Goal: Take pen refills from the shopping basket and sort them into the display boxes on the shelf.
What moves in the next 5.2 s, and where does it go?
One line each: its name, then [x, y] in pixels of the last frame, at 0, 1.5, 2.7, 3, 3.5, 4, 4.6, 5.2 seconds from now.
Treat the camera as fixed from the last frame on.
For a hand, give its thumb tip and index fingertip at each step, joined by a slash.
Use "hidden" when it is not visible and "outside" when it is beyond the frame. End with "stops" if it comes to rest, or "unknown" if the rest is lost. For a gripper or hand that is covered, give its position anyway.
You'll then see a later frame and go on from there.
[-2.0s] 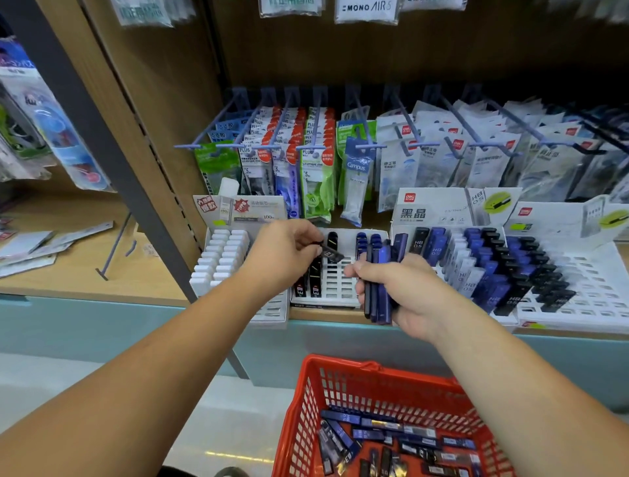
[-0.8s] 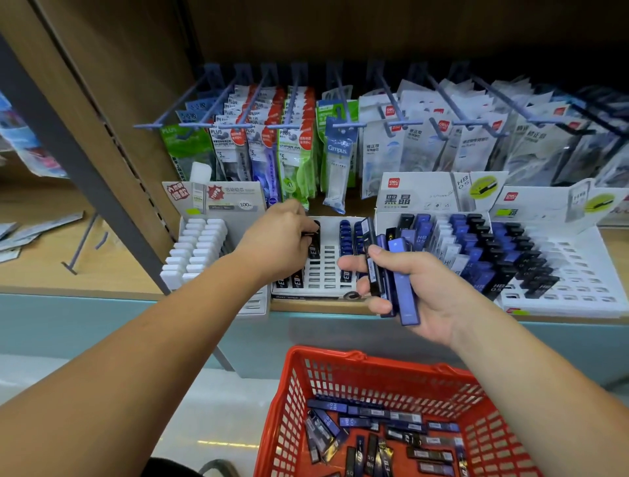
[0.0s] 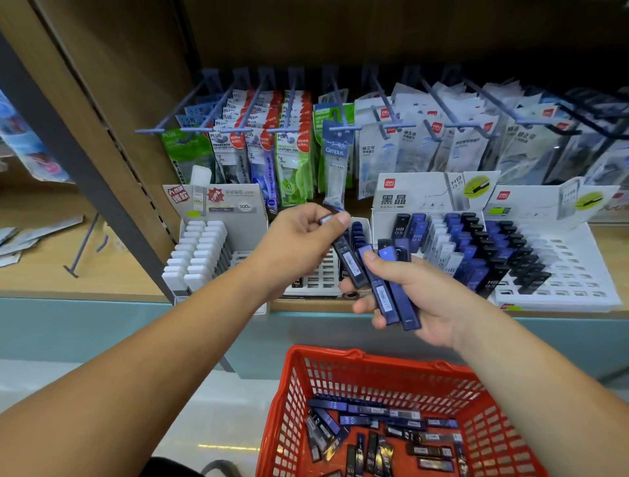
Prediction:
bunch of blue and black refill cases: [393, 287] [400, 276] [379, 289] [382, 287] [391, 290] [431, 300] [412, 309] [402, 299]
black 2B refill case: [347, 256] [359, 254] [312, 246] [312, 248] hidden hidden hidden hidden
black HB refill case: hidden hidden [355, 254] [359, 253] [351, 267] [346, 294] [338, 328] [305, 296]
black 2B refill case: hidden hidden hidden hidden hidden hidden [405, 301] [371, 274]
left hand: [344, 215]/[334, 232] [359, 274]/[357, 266] [304, 240]/[312, 233] [307, 243]/[317, 235] [363, 236]/[352, 252] [411, 282]/[390, 288] [394, 282]/[385, 276] [353, 254]/[351, 252]
right hand: [362, 253]/[348, 264] [367, 254]/[373, 266] [345, 268]/[347, 277] [349, 268]/[348, 280] [357, 264]/[352, 275] [420, 222]/[400, 281] [389, 278]/[372, 296] [376, 279]/[359, 280]

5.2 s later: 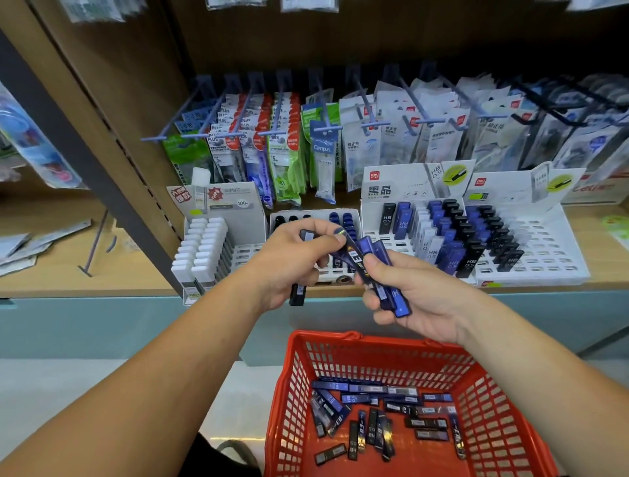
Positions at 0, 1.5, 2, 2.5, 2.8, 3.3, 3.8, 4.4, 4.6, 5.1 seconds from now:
bunch of blue and black refill cases: [385, 278] [363, 259] [361, 259] [392, 262] [400, 264] [465, 270] [458, 265] [457, 257] stops
black HB refill case: [300, 280] hidden hidden [300, 261] [359, 251] [420, 257] [404, 241] [389, 223] [390, 223] hidden
black 2B refill case: [358, 258] [307, 244] [307, 245] hidden hidden hidden hidden hidden hidden hidden
left hand: [341, 240]/[340, 239] [307, 234]/[310, 231] [303, 235]/[306, 234] [308, 203]/[323, 214] [343, 197]/[372, 210] [400, 238]/[401, 233] [379, 224]/[384, 234] [385, 210]/[389, 206] [386, 211]/[391, 207] [429, 198]/[419, 225]
right hand: [361, 262]/[348, 264] [346, 264]/[337, 252] [344, 264]/[336, 250] [370, 262]/[366, 253] [367, 256]/[365, 259] [433, 255]/[431, 259] [430, 242]/[427, 261] [449, 234]/[433, 244] [449, 228]/[434, 236] [442, 242]/[430, 241]

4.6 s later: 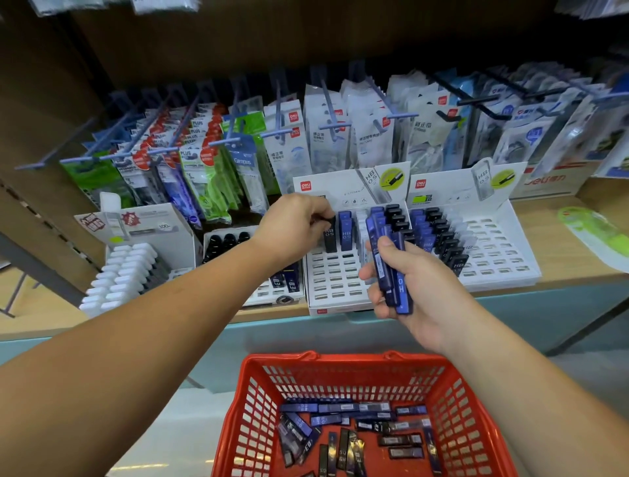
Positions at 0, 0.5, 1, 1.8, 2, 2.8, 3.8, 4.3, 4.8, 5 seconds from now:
bunch of blue and black refill cases: [389, 264] [389, 269] [394, 274] [403, 265] [414, 271] [403, 283] hidden hidden hidden hidden
blue HB refill case: hidden [367, 244] [358, 259] [346, 237] [345, 240] hidden hidden hidden hidden hidden
blue HB refill case: hidden hidden hidden [390, 259] [384, 263] [343, 244] [346, 246] [347, 248] [343, 238] hidden
blue HB refill case: hidden hidden hidden hidden hidden hidden [389, 251] [382, 255] [351, 250] [349, 253]
left hand: [323, 223]/[329, 217] [357, 207]/[351, 237] [337, 230]/[342, 235] [338, 223]/[341, 221] [337, 229]/[341, 228] [335, 237]/[340, 231] [337, 233]/[340, 227] [339, 238]/[344, 234] [313, 255]/[312, 245] [312, 281]/[305, 264]
right hand: [377, 240]/[365, 249] [371, 255]/[362, 254] [365, 258]/[365, 247] [394, 258]/[384, 254] [387, 255]/[380, 249] [397, 265]/[372, 277] [404, 261]/[404, 256] [409, 233]/[395, 251] [363, 241]/[362, 237] [358, 243]/[353, 236]

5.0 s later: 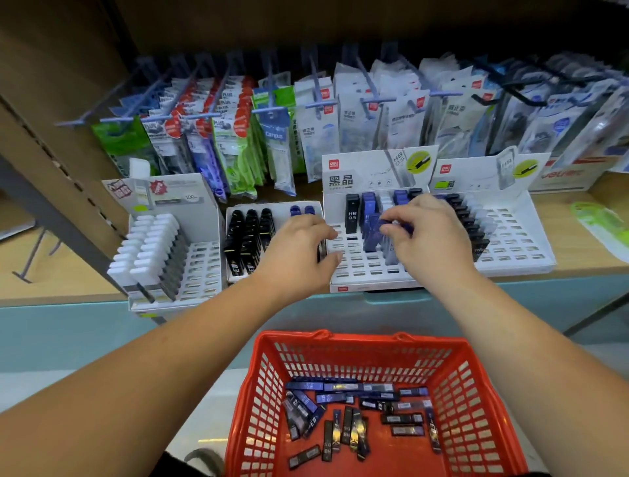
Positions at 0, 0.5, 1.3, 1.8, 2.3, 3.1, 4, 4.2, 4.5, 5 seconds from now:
handful of dark refill cases: hidden hidden hidden hidden hidden [336, 429] [304, 408] [307, 407] [304, 408] [313, 416]
handful of blue refill cases: hidden hidden hidden hidden hidden hidden [380, 420] [385, 423] [395, 430] [400, 440]
left hand: [336, 259]/[328, 242] [335, 266]/[328, 244] [349, 416]/[350, 399] [317, 456]/[310, 440] [310, 457]/[312, 438] [338, 437]/[329, 423] [315, 408]/[294, 393] [327, 414]/[303, 401] [324, 417]/[299, 402] [328, 432]/[321, 424]
right hand: [385, 223]/[380, 216] [385, 223]/[382, 215] [410, 460]/[424, 440] [386, 427]/[398, 390] [386, 433]/[409, 398] [387, 427]/[399, 428] [369, 432]/[395, 399] [371, 429]/[404, 407] [372, 423]/[406, 419] [396, 434]/[411, 424]

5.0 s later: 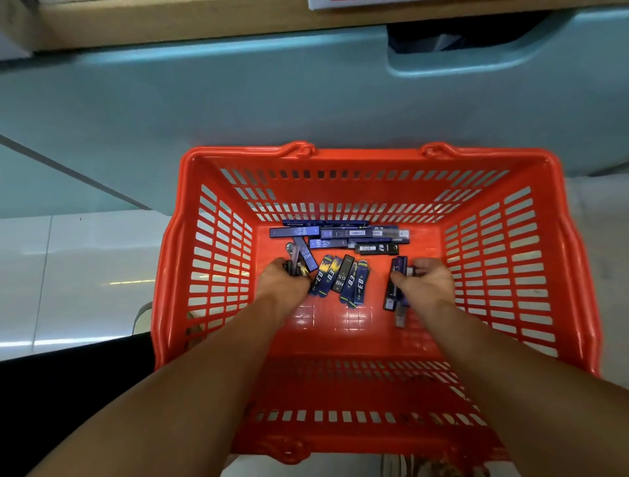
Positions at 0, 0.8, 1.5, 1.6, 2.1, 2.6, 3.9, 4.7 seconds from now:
handful of dark refill cases: [293, 264] [300, 250] [306, 267] [306, 268] [315, 275] [323, 269] [316, 261] [313, 233]
handful of blue refill cases: [397, 283] [389, 274] [396, 273] [402, 269] [421, 284] [391, 265] [389, 288] [440, 261]
left hand: [311, 279]/[303, 271] [324, 257]/[294, 255] [315, 282]/[295, 274] [317, 283]/[302, 276] [327, 296]/[325, 281] [340, 285]/[325, 269] [338, 269]/[330, 272] [364, 259]/[334, 267]
right hand: [393, 278]/[412, 267] [373, 273]/[401, 272] [388, 283]/[397, 267] [388, 277]/[399, 268] [397, 266]/[407, 261] [365, 277]/[379, 266] [371, 283]/[373, 279] [362, 227]/[387, 244]

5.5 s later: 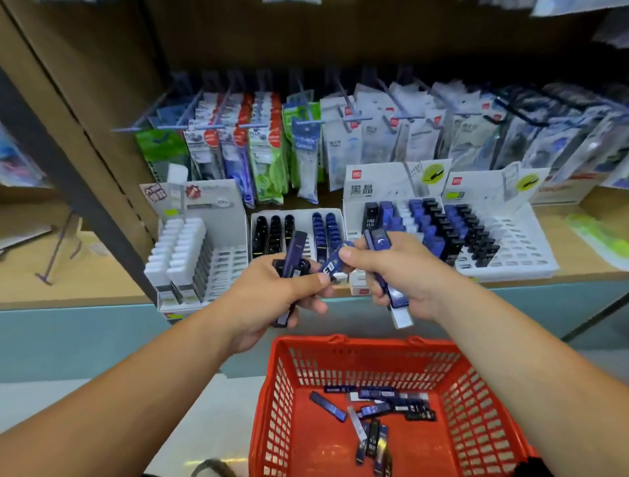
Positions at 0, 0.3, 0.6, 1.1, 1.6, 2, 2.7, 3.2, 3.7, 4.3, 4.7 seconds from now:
handful of dark refill cases: [291, 275] [273, 258] [273, 258] [273, 262] [270, 263] [270, 264] [258, 253] [255, 251] [239, 270] [230, 264] [233, 260]
handful of blue refill cases: [388, 275] [366, 246] [357, 222] [341, 234] [334, 240] [332, 222] [320, 260] [325, 244] [307, 219] [300, 226] [302, 221]
blue 2B refill case: [335, 263] [317, 244] [324, 246] [320, 255] [320, 257] [315, 256] hidden hidden hidden hidden hidden
black HB refill case: hidden hidden hidden hidden [280, 242] [298, 252] [299, 264] [306, 224] [294, 214] [286, 226] [286, 218]
left hand: [327, 279]/[320, 275] [304, 262]/[299, 259] [304, 248]/[293, 261] [305, 260]/[305, 262] [297, 262]/[295, 266] [300, 261]/[302, 267] [287, 251]/[288, 262] [291, 263]/[284, 263] [259, 272]/[256, 268] [245, 263]/[247, 269] [244, 265]/[248, 267]
right hand: [340, 251]/[351, 256] [327, 233]/[332, 230] [332, 232]/[335, 232] [323, 247]/[320, 239] [317, 249]/[315, 242] [300, 229]/[304, 233] [292, 281]/[307, 273] [285, 239]/[290, 237] [288, 229]/[300, 225] [291, 239]/[294, 234] [294, 233]/[286, 226]

